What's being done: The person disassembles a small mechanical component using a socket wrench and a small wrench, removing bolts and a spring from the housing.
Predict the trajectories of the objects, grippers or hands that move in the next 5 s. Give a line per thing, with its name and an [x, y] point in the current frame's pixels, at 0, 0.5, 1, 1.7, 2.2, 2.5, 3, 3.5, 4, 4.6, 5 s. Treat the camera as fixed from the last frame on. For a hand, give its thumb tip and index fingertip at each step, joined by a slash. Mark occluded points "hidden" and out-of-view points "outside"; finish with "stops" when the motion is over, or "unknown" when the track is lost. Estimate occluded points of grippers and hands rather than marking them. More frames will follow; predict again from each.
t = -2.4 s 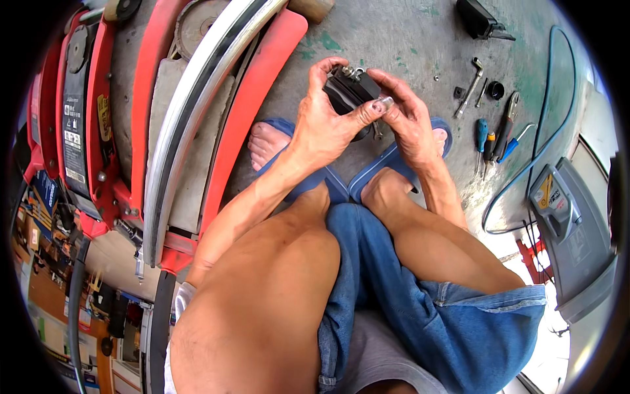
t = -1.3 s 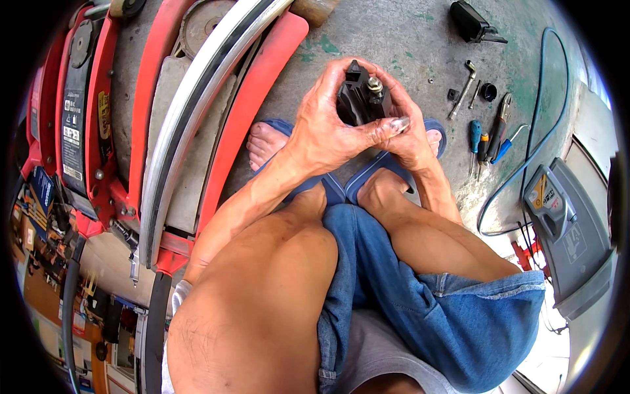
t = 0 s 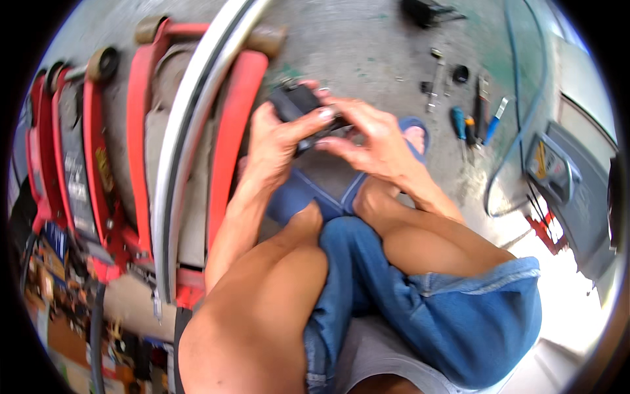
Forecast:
black mechanical housing with bolt and spring: [303, 113] [297, 113] [312, 116] [348, 174] [353, 194] [354, 199] [354, 198] [352, 193] [352, 197] [349, 202] [352, 204]
L-shaped silver socket wrench: [436, 81] [436, 81] [431, 78] [413, 99] [397, 130] [391, 134] [396, 137] [400, 137] [394, 139] [398, 144] [398, 145]
left hand: [328, 113]/[313, 88] [323, 127]/[307, 96] [333, 139]/[322, 98] [345, 205]/[353, 157] [347, 220]/[360, 181] [347, 225]/[361, 184] [344, 222]/[357, 185] [337, 217]/[354, 179] [336, 217]/[354, 182] [330, 221]/[351, 187] [341, 223]/[356, 189]
right hand: [322, 150]/[322, 101] [324, 148]/[323, 111] [431, 73]/[440, 66] [429, 58]/[428, 14] [413, 83]/[406, 47] [405, 82]/[394, 51] [419, 84]/[408, 52] [424, 83]/[411, 56] [425, 71]/[388, 71] [407, 81]/[390, 86] [441, 92]/[403, 85]

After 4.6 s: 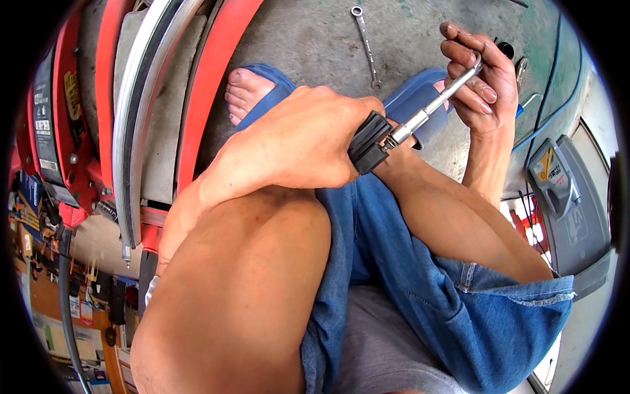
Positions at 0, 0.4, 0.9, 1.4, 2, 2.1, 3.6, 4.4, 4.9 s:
black mechanical housing with bolt and spring: [371, 143] [375, 146] [368, 134] [373, 132] [373, 129] [377, 124] [372, 125] [381, 133] [382, 135]
L-shaped silver socket wrench: [445, 94] [451, 93] [441, 83] [449, 78] [447, 75] [454, 73] [443, 78] [455, 82] [460, 86]
left hand: [342, 161]/[376, 125] [357, 167]/[382, 129] [343, 160]/[372, 117] [351, 159]/[378, 113] [350, 151]/[373, 107] [358, 151]/[383, 106] [349, 148]/[377, 109] [355, 150]/[382, 110] [360, 153]/[388, 112]
right hand: [471, 34]/[452, 30] [515, 61]/[471, 34] [471, 29]/[475, 50] [504, 34]/[478, 20] [510, 28]/[469, 2] [535, 49]/[486, 7] [497, 47]/[476, 39] [483, 10]/[478, 3] [539, 60]/[492, 16]

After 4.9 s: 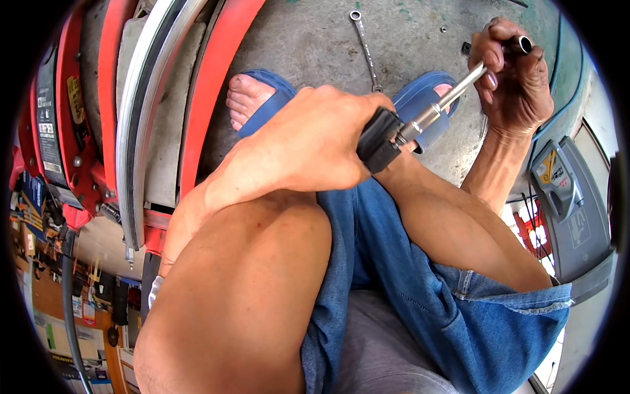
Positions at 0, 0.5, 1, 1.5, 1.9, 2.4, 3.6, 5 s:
black mechanical housing with bolt and spring: [380, 140] [382, 142] [379, 124] [380, 107] [379, 108] [370, 92] [331, 43] [326, 39]
L-shaped silver socket wrench: [458, 90] [456, 93] [455, 81] [484, 58] [449, 43] [430, 27] [439, 22] [439, 22]
small silver combination wrench: [366, 50] [366, 50] [366, 50] [366, 50] [366, 50] [366, 50] [434, 43] [362, 42]
left hand: [358, 159]/[386, 117] [349, 156]/[383, 118] [352, 136]/[379, 96] [365, 118]/[402, 70] [374, 116]/[411, 63] [356, 116]/[379, 59] [326, 68]/[319, 38] [308, 57]/[302, 26]
right hand: [538, 60]/[489, 16] [494, 29]/[471, 25] [500, 0]/[466, 0] unknown

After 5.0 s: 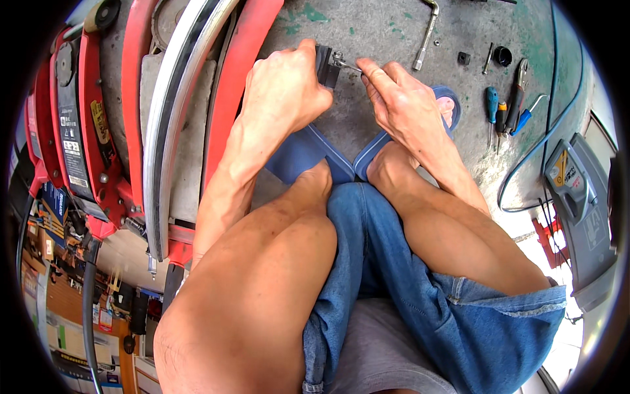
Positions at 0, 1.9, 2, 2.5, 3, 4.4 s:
black mechanical housing with bolt and spring: [327, 66] [338, 63] [343, 62] [337, 66] [342, 75] [345, 84]
L-shaped silver socket wrench: [428, 33] [428, 33] [428, 33] [428, 33] [428, 33] [374, 47]
small silver combination wrench: [355, 69] [360, 65] [364, 64] [359, 74] [362, 78] [375, 91]
left hand: [312, 85]/[304, 55] [326, 91]/[316, 68] [329, 86]/[318, 64] [327, 89]/[319, 65] [330, 96]/[319, 75] [342, 106]/[328, 79]
right hand: [367, 85]/[359, 64] [369, 75]/[361, 61] [370, 75]/[367, 63] [369, 89]/[374, 86] [376, 96]/[379, 90] [388, 57]/[377, 43]

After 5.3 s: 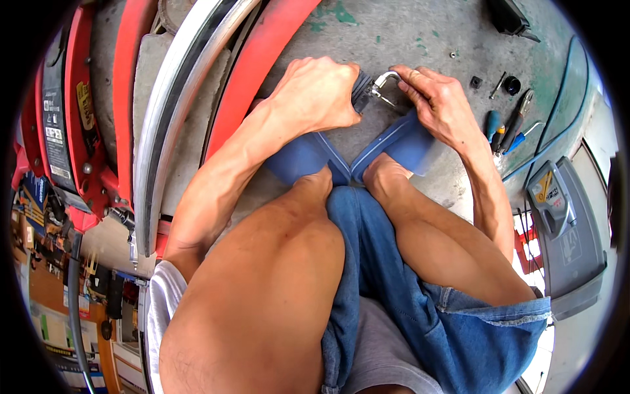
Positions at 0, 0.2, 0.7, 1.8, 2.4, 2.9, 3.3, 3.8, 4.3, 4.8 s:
L-shaped silver socket wrench: [396, 77] [396, 78] [388, 76] [388, 71] [388, 77] [395, 66] [385, 72] [380, 84] [397, 66] [384, 69]
right hand: [403, 87]/[394, 71] [404, 89]/[395, 73] [397, 89]/[391, 81] [395, 78]/[388, 68] [401, 88]/[400, 84] [411, 75]/[412, 71] [393, 75]/[384, 64] [398, 91]/[396, 86] [413, 76]/[409, 72] [392, 70]/[386, 62]

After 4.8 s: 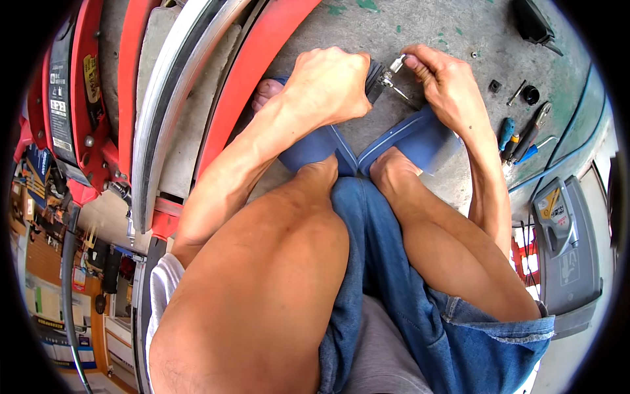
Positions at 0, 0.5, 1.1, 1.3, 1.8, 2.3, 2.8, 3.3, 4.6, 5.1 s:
L-shaped silver socket wrench: [402, 60] [393, 72] [386, 81] [384, 78] [398, 71] [393, 69] [390, 67] [390, 72] [393, 77] [399, 63]
right hand: [409, 62]/[404, 54] [399, 71]/[394, 64] [404, 82]/[405, 80] [402, 80]/[405, 80] [404, 68]/[407, 66] [397, 64]/[396, 57] [393, 67]/[392, 61] [392, 71]/[399, 68] [406, 74]/[414, 71] [402, 61]/[407, 66]

